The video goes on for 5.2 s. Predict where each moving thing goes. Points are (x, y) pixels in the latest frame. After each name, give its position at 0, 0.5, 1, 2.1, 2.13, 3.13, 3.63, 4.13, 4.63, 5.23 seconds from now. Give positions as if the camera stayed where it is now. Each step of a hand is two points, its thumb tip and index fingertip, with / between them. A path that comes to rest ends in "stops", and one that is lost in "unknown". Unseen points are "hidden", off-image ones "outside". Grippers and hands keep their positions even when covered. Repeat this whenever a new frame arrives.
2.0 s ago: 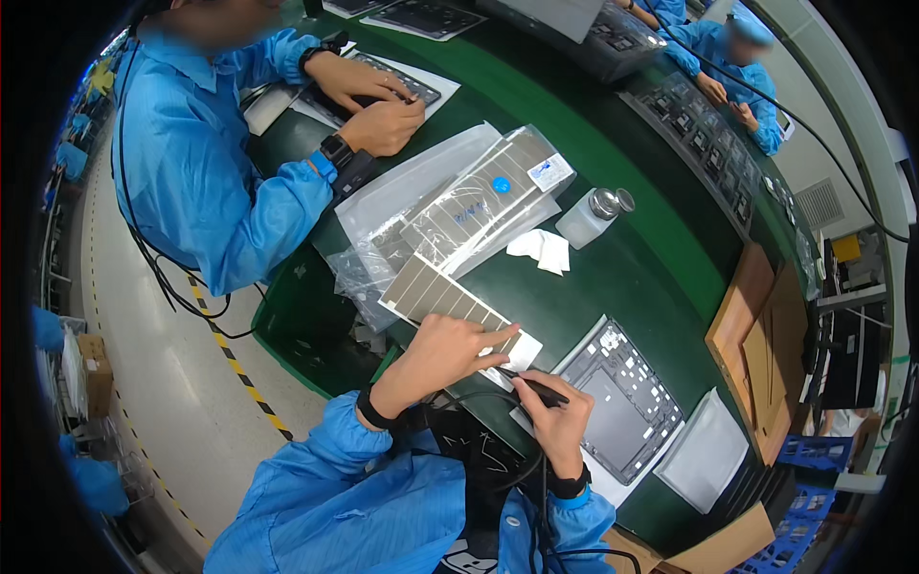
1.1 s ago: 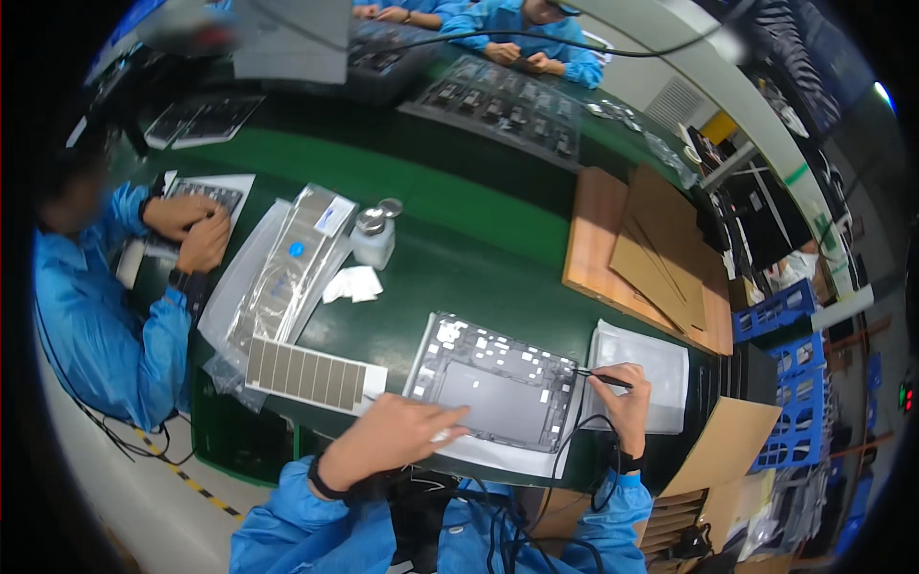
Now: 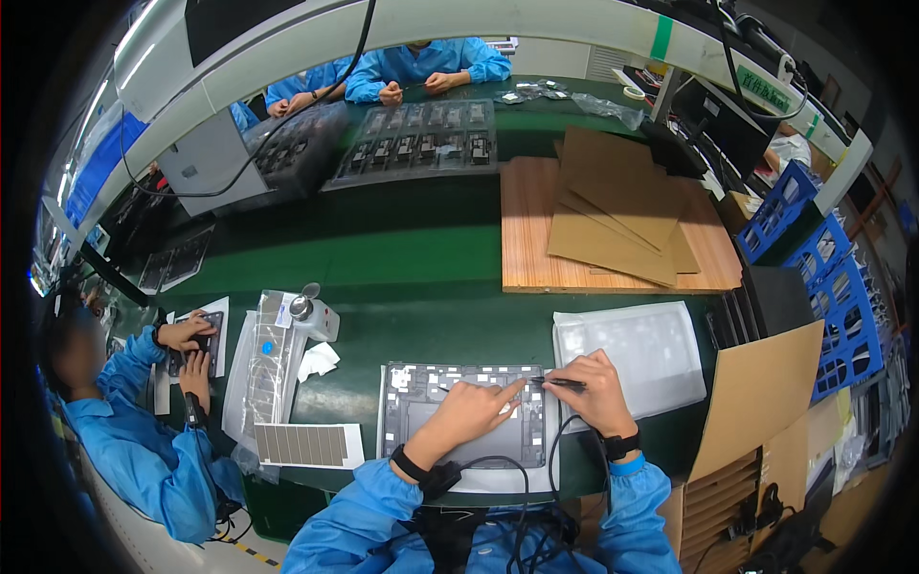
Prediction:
black tweezers: (561, 382) (561, 381) (562, 379) (576, 454) (574, 449) (538, 337) (519, 283) (669, 366) (681, 355) (599, 432)
gray tablet back shell: (462, 415) (462, 415) (462, 415) (462, 415) (462, 415) (443, 235) (386, 228) stops
white protective sleeve: (485, 481) (485, 481) (485, 481) (485, 481) (485, 481) (448, 270) (392, 260) stops
white protective sleeve: (630, 359) (630, 359) (630, 359) (630, 359) (630, 359) (630, 359) (630, 359) (618, 354) (615, 353) (460, 400)
crumpled white wipe: hidden hidden hidden hidden hidden hidden hidden (545, 356) (539, 360) (361, 421)
left hand: (515, 408)/(522, 381) (515, 408)/(522, 380) (519, 405)/(531, 374) (507, 424)/(509, 383) (484, 425)/(479, 385) (418, 426)/(398, 400) (403, 438)/(394, 423) (565, 362)/(547, 358) (550, 363)/(537, 359) (377, 407)/(377, 394)
right hand: (548, 386)/(553, 377) (548, 386)/(553, 377) (550, 386)/(555, 376) (565, 452)/(581, 442) (558, 448)/(577, 441) (511, 232)/(517, 227) (502, 281)/(507, 288) (663, 367)/(682, 361) (680, 341)/(678, 343) (576, 410)/(565, 420)

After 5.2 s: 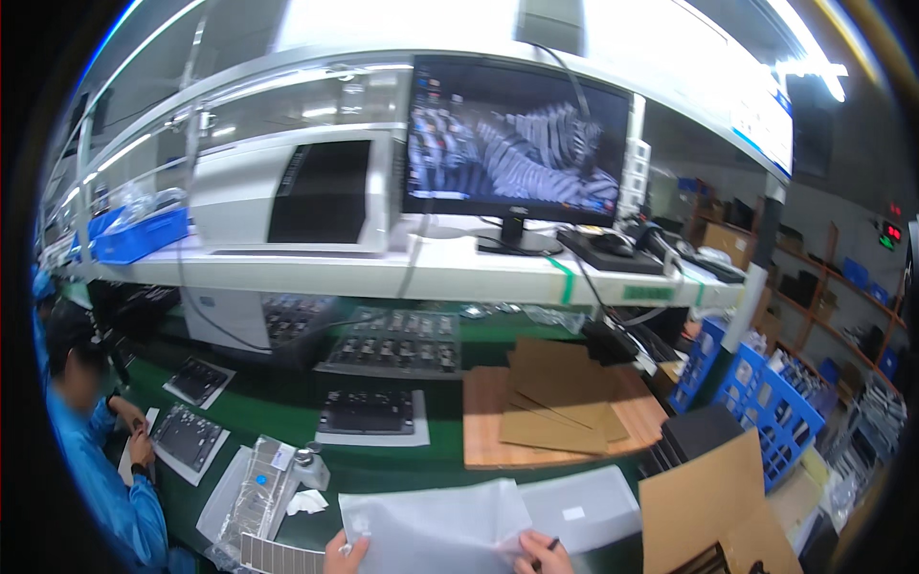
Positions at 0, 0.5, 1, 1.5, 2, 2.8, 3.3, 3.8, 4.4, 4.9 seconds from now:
black tweezers: (547, 551) hidden hidden hidden hidden hidden (426, 548) (427, 565) (431, 564) (454, 564)
gray tablet back shell: hidden hidden (522, 511) (458, 503) (437, 528) (421, 542) stops
white protective sleeve: (435, 532) (397, 530) (386, 525) (374, 532) (376, 512) (434, 507) stops
crumpled white wipe: (346, 548) (310, 560) (300, 546) (342, 545) (361, 545) (398, 544) (429, 542) (431, 561) (429, 558) (420, 570)
left hand: (363, 538)/(362, 531) (323, 553)/(331, 550) (310, 537)/(313, 545) (350, 537)/(355, 540) (368, 537)/(372, 540) (416, 549)/(418, 534) (426, 564)/(433, 573) outside/(428, 564) outside/(412, 562) outside
right hand: (526, 537)/(518, 545) (486, 567)/(486, 548) (574, 536)/(576, 527) (532, 522)/(529, 518) (497, 554)/(507, 541) (399, 561)/(397, 554) (434, 534)/(420, 535) (432, 552)/(417, 557) (430, 546)/(425, 546) (422, 552)/(416, 556)

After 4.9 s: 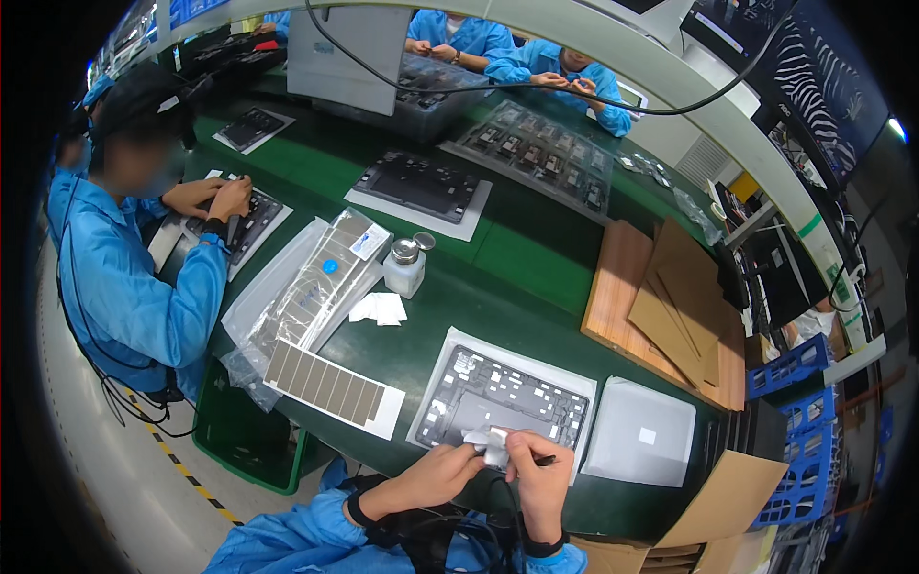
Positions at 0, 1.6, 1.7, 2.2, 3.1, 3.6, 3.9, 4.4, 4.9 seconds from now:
black tweezers: (541, 461) (536, 459) (533, 457) hidden hidden hidden (460, 458) (440, 443) (427, 419)
crumpled white wipe: (490, 446) (494, 453) (492, 453) (542, 389) (525, 380) (525, 382) (428, 435) hidden hidden
left hand: (483, 462)/(476, 460) (491, 450)/(494, 454) (491, 450)/(492, 455) (469, 428)/(461, 408) (476, 439)/(490, 421) (475, 436)/(487, 416) (430, 436)/(452, 400) (376, 421)/(377, 391) (383, 429)/(384, 393)
right hand: (512, 433)/(499, 432) (495, 443)/(498, 439) (495, 443)/(496, 438) (545, 396)/(543, 397) (512, 375)/(526, 377) (517, 378)/(531, 381) (441, 444)/(448, 445) (443, 407)/(436, 432) (406, 425)/(413, 417)

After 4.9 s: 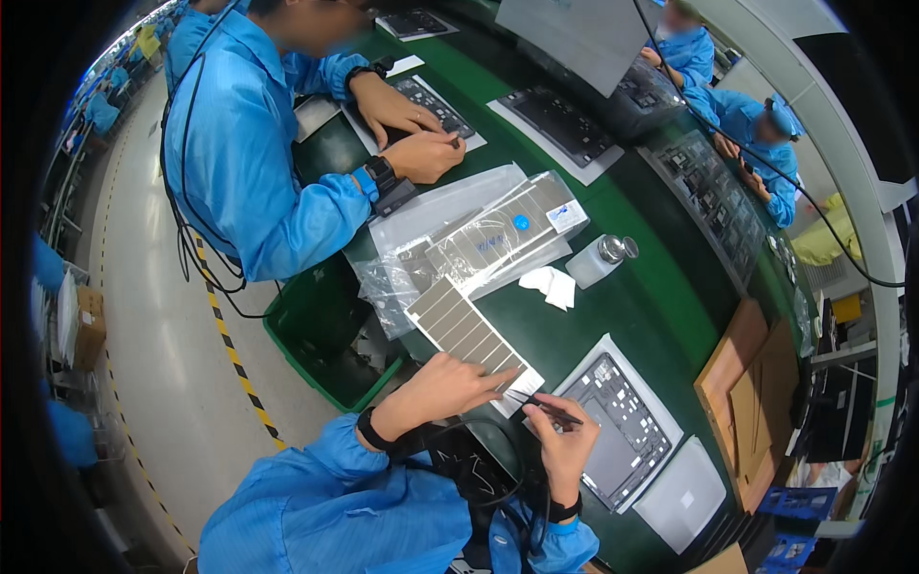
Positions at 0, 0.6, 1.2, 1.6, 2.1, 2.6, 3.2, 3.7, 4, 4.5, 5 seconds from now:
black tweezers: (551, 410) (527, 410) (540, 403) (659, 465) (677, 464) (670, 460) (670, 459) (669, 458) (670, 457) (673, 517) (619, 516)
small gray adhesive strip: (511, 377) (511, 377) (509, 382) (635, 450) (659, 451) (656, 451) (657, 449) (657, 447) (658, 447) hidden hidden
left hand: (499, 399)/(519, 368) (497, 402)/(518, 370) (496, 402)/(517, 373) (490, 406)/(509, 373) (612, 469)/(626, 454) (622, 454)/(637, 438) (623, 455)/(635, 440) (631, 453)/(644, 436) (633, 450)/(644, 436) (632, 448)/(650, 439) (573, 390)/(572, 363)
right hand: (530, 408)/(538, 402) (514, 407)/(523, 397) (527, 400)/(534, 395) (641, 457)/(649, 451) (671, 462)/(678, 459) (660, 459)/(668, 454) (661, 457)/(668, 453) (660, 456)/(668, 451) (662, 457)/(669, 451) (670, 513)/(677, 511) (619, 516)/(623, 511)

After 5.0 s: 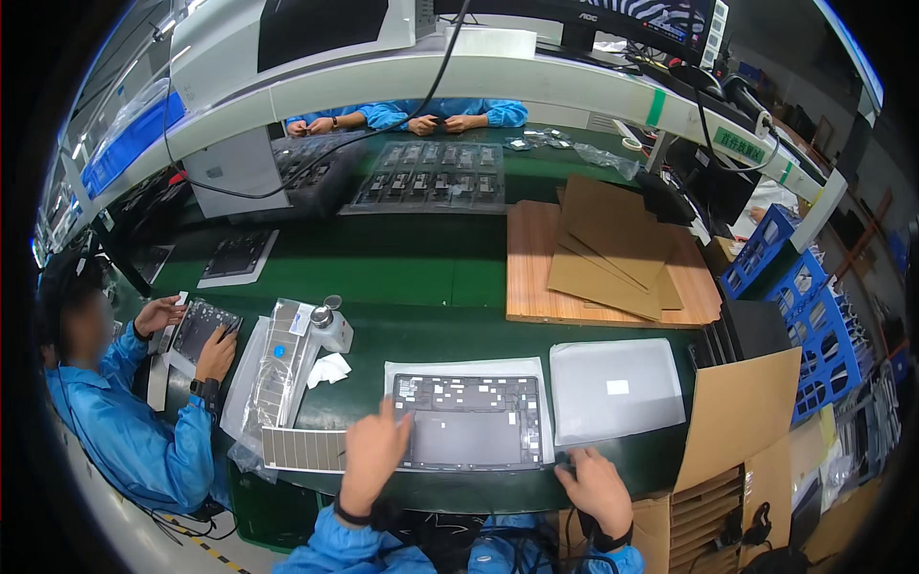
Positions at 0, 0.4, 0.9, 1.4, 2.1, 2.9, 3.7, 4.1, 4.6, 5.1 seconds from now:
black tweezers: (570, 462) (550, 434) (550, 299) (515, 259) (658, 385) (621, 420) hidden hidden hidden hidden
gray tablet back shell: (467, 422) (459, 415) (443, 305) (396, 253) stops
white protective sleeve: (464, 367) (464, 363) (456, 269) (390, 245) stops
gray tablet back shell: hidden hidden hidden hidden hidden hidden hidden hidden (592, 409) (554, 355)
white protective sleeve: (617, 387) (617, 387) (617, 387) (617, 387) (588, 381) (503, 409) (467, 468) (480, 424) (445, 408) (444, 421)
left hand: (408, 417)/(390, 401) (400, 448)/(386, 424) (416, 440)/(397, 419) (413, 440)/(401, 419) (533, 397)/(521, 383) (417, 412)/(423, 413) (383, 462)/(370, 456) (378, 433)/(390, 419) (367, 441)/(378, 448) (391, 448)/(398, 455)
right hand: (566, 462)/(572, 454) (536, 440)/(554, 433) (530, 308)/(534, 306) (507, 262)/(512, 264) (651, 379)/(656, 384) (610, 404)/(613, 407) (601, 448)/(593, 431) (568, 442)/(568, 419) (654, 416)/(650, 408) (642, 394)/(638, 384)

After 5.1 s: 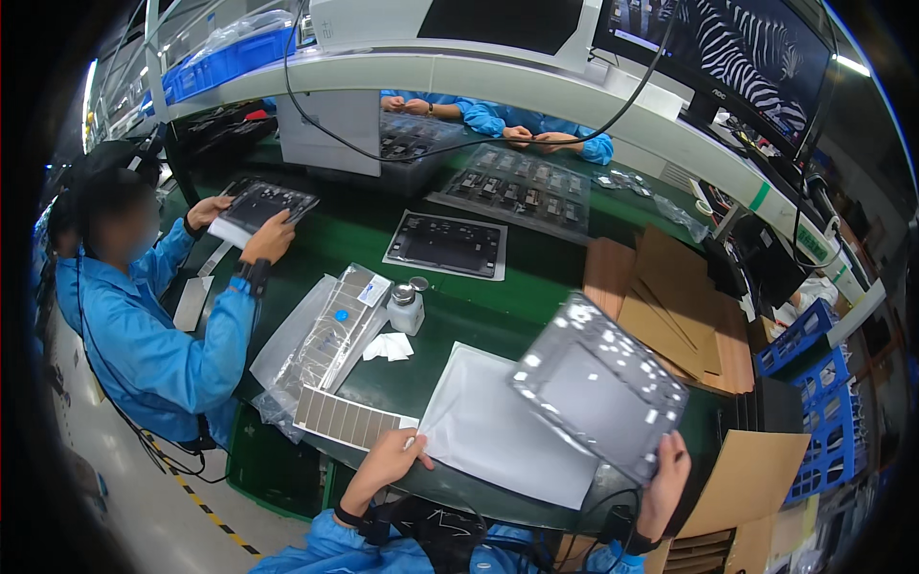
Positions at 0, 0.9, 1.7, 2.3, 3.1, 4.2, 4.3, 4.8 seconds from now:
black tweezers: hidden hidden (524, 439) hidden hidden hidden hidden (504, 473)
gray tablet back shell: (599, 387) (512, 426) stops
white protective sleeve: (495, 425) (438, 371) stops
crumpled white wipe: hidden (444, 461) (508, 413) (518, 396) (521, 397) hidden hidden (368, 468)
left hand: (425, 438)/(427, 447) (410, 448)/(450, 404) (476, 433)/(458, 382) (470, 449)/(482, 424) (470, 450)/(482, 425) (473, 446)/(477, 414) (475, 449)/(467, 405) (378, 454)/(385, 453)
right hand: (672, 439)/(668, 430) (477, 457)/(473, 438) (509, 428)/(503, 409) (530, 400)/(524, 393) (525, 399)/(523, 393) (533, 401)/(533, 396) (517, 417)/(524, 413) (534, 460)/(498, 450)

